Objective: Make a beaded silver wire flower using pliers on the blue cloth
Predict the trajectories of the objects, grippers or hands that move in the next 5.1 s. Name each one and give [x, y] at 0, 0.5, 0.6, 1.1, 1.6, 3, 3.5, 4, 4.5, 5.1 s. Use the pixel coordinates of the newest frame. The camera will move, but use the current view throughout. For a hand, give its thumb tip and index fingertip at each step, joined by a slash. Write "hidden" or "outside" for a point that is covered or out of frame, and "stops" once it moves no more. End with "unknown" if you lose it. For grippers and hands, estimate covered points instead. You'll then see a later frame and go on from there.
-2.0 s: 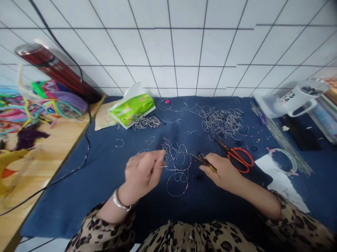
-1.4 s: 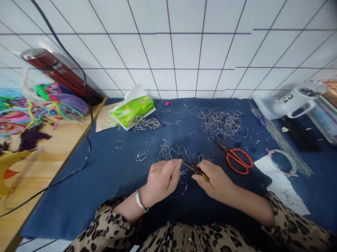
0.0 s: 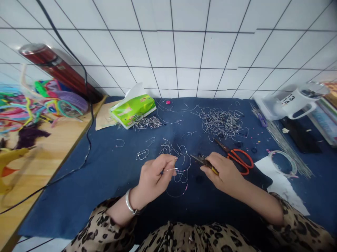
yellow-handled pliers: [205, 162] [200, 166] [199, 168] [199, 169] [198, 171] [199, 170] [201, 166] [200, 164] stops
small silver wire piece: [173, 168] [179, 168] [179, 169] [182, 167] [183, 163] [184, 164] [175, 157] [180, 162] [182, 162] [183, 165]
left hand: [172, 164]/[176, 162] [179, 167]/[183, 163] [179, 168]/[184, 163] [180, 168]/[185, 162] [179, 169]/[183, 162] [177, 169]/[183, 164] [170, 162]/[174, 159] [180, 162]/[184, 163] [182, 163]/[186, 165] [182, 165]/[186, 167]
right hand: [203, 167]/[206, 168] [199, 171]/[202, 169] [198, 173]/[201, 170] [197, 174]/[200, 173] [195, 176]/[202, 179] [198, 175]/[203, 176] [199, 171]/[204, 172] [204, 168]/[202, 160] [206, 166]/[200, 160] [206, 167]/[199, 162]

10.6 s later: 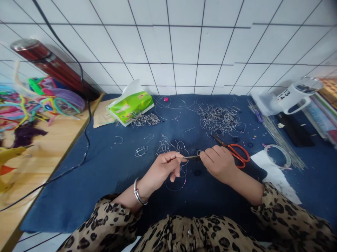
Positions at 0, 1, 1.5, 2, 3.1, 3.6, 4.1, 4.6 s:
yellow-handled pliers: [199, 157] [201, 155] [199, 155] [220, 130] [222, 146] [220, 147] stops
small silver wire piece: [182, 157] [183, 156] [182, 154] [200, 124] [204, 130] stops
left hand: [183, 158]/[186, 162] [182, 158]/[186, 161] [183, 154]/[186, 157] [204, 126]/[207, 133] [203, 129]/[209, 127] [203, 129]/[208, 127] [203, 133]/[208, 130] [204, 130]/[208, 130]
right hand: [203, 157]/[202, 154] [205, 156]/[204, 154] [204, 155]/[203, 152] [224, 132]/[223, 125] [220, 156]/[211, 157] [220, 155]/[210, 158] [218, 154]/[211, 157] [214, 154]/[210, 157]

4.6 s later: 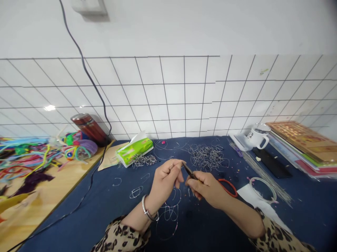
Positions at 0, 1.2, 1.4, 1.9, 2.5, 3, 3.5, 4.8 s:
yellow-handled pliers: [193, 176] [190, 180] [184, 184] [181, 186] [178, 185] [177, 185] [178, 185] [181, 186]
small silver wire piece: [182, 163] [179, 168] [173, 173] [169, 177] [170, 176] [170, 177] [170, 177] [167, 179]
left hand: [181, 164]/[185, 164] [179, 168]/[182, 167] [172, 174]/[176, 175] [168, 177]/[171, 181] [169, 178]/[172, 182] [170, 179]/[173, 181] [170, 178]/[173, 180] [169, 180]/[171, 185]
right hand: [189, 181]/[189, 186] [187, 184]/[185, 190] [181, 189]/[180, 194] [177, 190]/[179, 195] [178, 188]/[177, 196] [179, 187]/[178, 198] [178, 188]/[179, 197] [179, 190]/[185, 194]

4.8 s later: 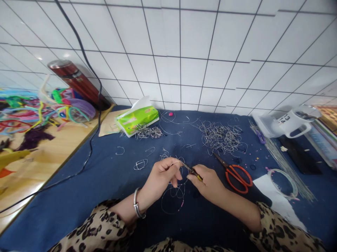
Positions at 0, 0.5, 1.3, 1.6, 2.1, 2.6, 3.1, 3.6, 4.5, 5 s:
yellow-handled pliers: [193, 172] [194, 170] [192, 174] [189, 178] [192, 172] [192, 174] [192, 176] [192, 175] stops
left hand: [180, 164]/[182, 169] [181, 164]/[182, 170] [176, 160]/[175, 166] [175, 160]/[175, 166] [180, 163]/[182, 161] [181, 165]/[183, 164] stops
right hand: [190, 176]/[197, 180] [190, 174]/[196, 178] [189, 179]/[192, 182] [191, 180]/[186, 191] [193, 174]/[190, 183] [192, 177]/[189, 187] [194, 176]/[191, 190] [195, 177]/[194, 190] [191, 176]/[199, 182] [193, 177]/[192, 186]

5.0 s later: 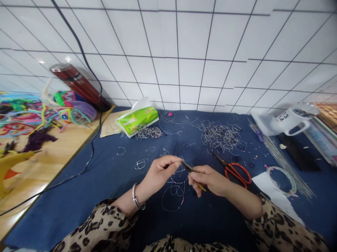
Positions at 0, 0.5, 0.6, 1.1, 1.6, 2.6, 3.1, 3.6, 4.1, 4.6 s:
right hand: [192, 175]/[191, 184] [193, 175]/[192, 187] [192, 176]/[192, 186] [193, 175]/[194, 185] [190, 175]/[193, 183] [194, 174]/[193, 186] [194, 176]/[195, 188] [194, 176]/[196, 185] [197, 176]/[197, 191] [197, 174]/[196, 190]

